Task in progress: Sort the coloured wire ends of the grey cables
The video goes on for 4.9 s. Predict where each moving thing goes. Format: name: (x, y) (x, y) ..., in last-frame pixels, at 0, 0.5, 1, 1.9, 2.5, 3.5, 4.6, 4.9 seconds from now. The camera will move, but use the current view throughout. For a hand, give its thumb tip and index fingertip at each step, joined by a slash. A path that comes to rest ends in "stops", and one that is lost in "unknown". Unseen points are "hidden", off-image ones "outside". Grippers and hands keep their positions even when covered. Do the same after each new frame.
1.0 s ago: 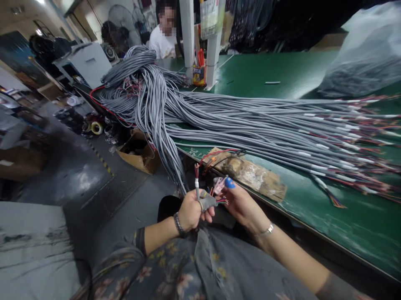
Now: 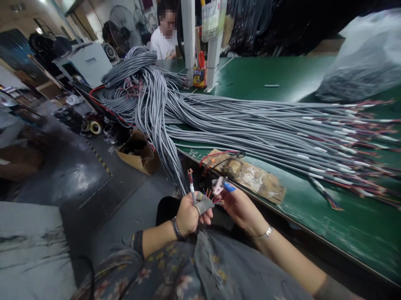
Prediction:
grey cable with coloured wire ends: (194, 196) (193, 194) (196, 197) (200, 201) (193, 200) (194, 194) (193, 199) (196, 197)
right hand: (224, 182)/(215, 185) (231, 180)/(216, 187) (229, 179)/(215, 181) (214, 204)/(212, 204) (208, 198)/(211, 202) (227, 183)/(215, 191) stops

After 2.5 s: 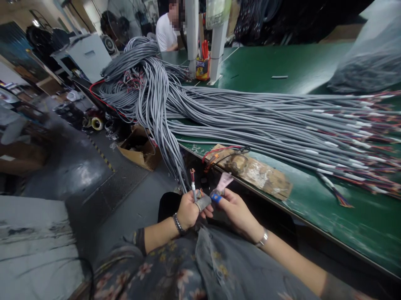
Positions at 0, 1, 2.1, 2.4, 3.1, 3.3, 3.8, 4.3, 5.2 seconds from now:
grey cable with coloured wire ends: (195, 196) (197, 190) (195, 195) (198, 193) (194, 194) (192, 193) (193, 189) stops
left hand: (213, 196)/(208, 201) (216, 196)/(209, 202) (215, 197)/(208, 204) (218, 194)/(211, 202) (214, 196)/(208, 205) (212, 194)/(207, 201) (212, 189)/(204, 195) (211, 188)/(204, 193) (213, 190)/(205, 194)
right hand: (210, 194)/(213, 198) (231, 179)/(218, 186) (229, 177)/(219, 181) (230, 177)/(219, 184) (235, 176)/(218, 182) (233, 174)/(219, 180) (231, 176)/(219, 184) (233, 176)/(216, 177) (233, 175)/(217, 177)

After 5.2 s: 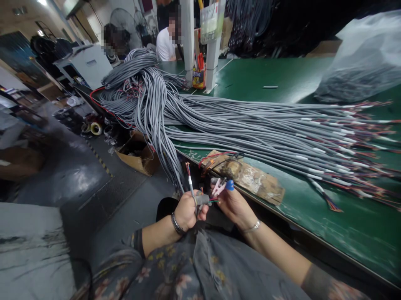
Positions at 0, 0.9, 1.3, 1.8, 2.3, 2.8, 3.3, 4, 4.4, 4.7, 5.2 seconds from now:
grey cable with coloured wire ends: (192, 193) (194, 204) (199, 205) (197, 203) (189, 199) (192, 199) (193, 201) (197, 194) (197, 196) (193, 197) (197, 196)
left hand: (209, 196)/(202, 200) (212, 206)/(204, 211) (216, 209)/(207, 214) (217, 209)/(207, 213) (208, 198)/(202, 206) (208, 201)/(202, 208) (211, 203)/(204, 210) (217, 201)/(211, 206) (217, 201)/(210, 207) (213, 200)/(207, 207) (216, 198)/(211, 206)
right hand: (228, 181)/(214, 182) (209, 204)/(212, 207) (209, 201)/(209, 205) (206, 201)/(210, 205) (210, 200)/(213, 207) (212, 194)/(214, 199) (207, 201)/(210, 204) (228, 181)/(214, 188) (228, 180)/(215, 185) (226, 181)/(216, 186) (230, 181)/(217, 191)

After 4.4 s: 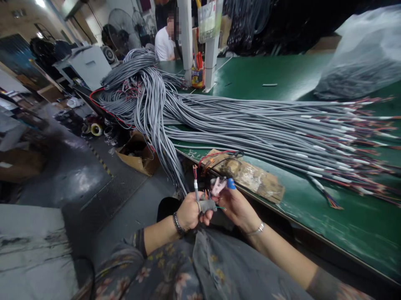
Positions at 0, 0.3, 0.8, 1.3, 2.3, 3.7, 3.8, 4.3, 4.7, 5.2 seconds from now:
left hand: (217, 200)/(210, 206) (213, 199)/(207, 206) (216, 197)/(211, 205) (216, 198)/(212, 206) (210, 196)/(207, 205) (209, 199)/(204, 207) (209, 199)/(204, 207) (210, 201)/(206, 210) (213, 204)/(208, 211) (211, 199)/(206, 208)
right hand: (227, 179)/(215, 184) (226, 180)/(216, 185) (230, 180)/(217, 190) (225, 178)/(212, 185) (223, 182)/(216, 189) (212, 206)/(210, 201) (212, 205)/(211, 202) (217, 192)/(217, 198) (207, 199)/(208, 203) (206, 197)/(209, 202)

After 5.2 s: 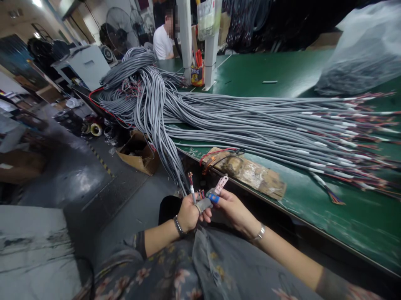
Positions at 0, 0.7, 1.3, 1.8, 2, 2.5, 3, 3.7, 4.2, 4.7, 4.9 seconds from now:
grey cable with coloured wire ends: (194, 197) (197, 193) (200, 196) (202, 200) (207, 203) (210, 207) (209, 209) (191, 198) (195, 198) (208, 214) (209, 206)
left hand: (213, 197)/(208, 206) (218, 194)/(215, 201) (219, 197)/(214, 205) (213, 198)/(209, 206) (211, 202)/(212, 203) (211, 201)/(212, 206) (212, 203)/(211, 207) (211, 199)/(205, 209) (206, 198)/(212, 200) (220, 221)/(219, 215) (214, 205)/(215, 208)
right hand: (209, 195)/(211, 199) (226, 177)/(217, 183) (229, 177)/(219, 185) (223, 180)/(217, 186) (225, 181)/(218, 187) (225, 181)/(217, 181) (226, 181)/(217, 183) (209, 201)/(205, 201) (218, 200)/(217, 196) (215, 215)/(215, 212) (219, 200)/(217, 201)

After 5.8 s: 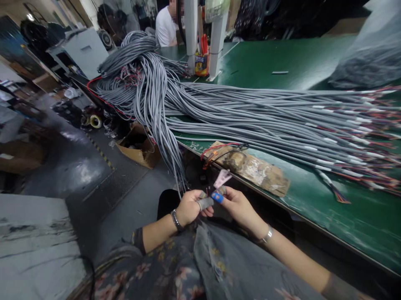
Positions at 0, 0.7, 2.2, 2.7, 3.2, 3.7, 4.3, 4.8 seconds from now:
left hand: (218, 199)/(210, 206) (214, 199)/(209, 204) (212, 194)/(207, 200) (213, 195)/(208, 201) (214, 196)/(207, 199) (217, 194)/(210, 197) (215, 198)/(207, 202) (211, 192)/(205, 196)
right hand: (211, 196)/(215, 198) (206, 198)/(210, 196) (212, 191)/(213, 195) (212, 190)/(216, 195) (229, 174)/(216, 181) (226, 173)/(219, 180) (229, 172)/(215, 177) (225, 175)/(216, 182)

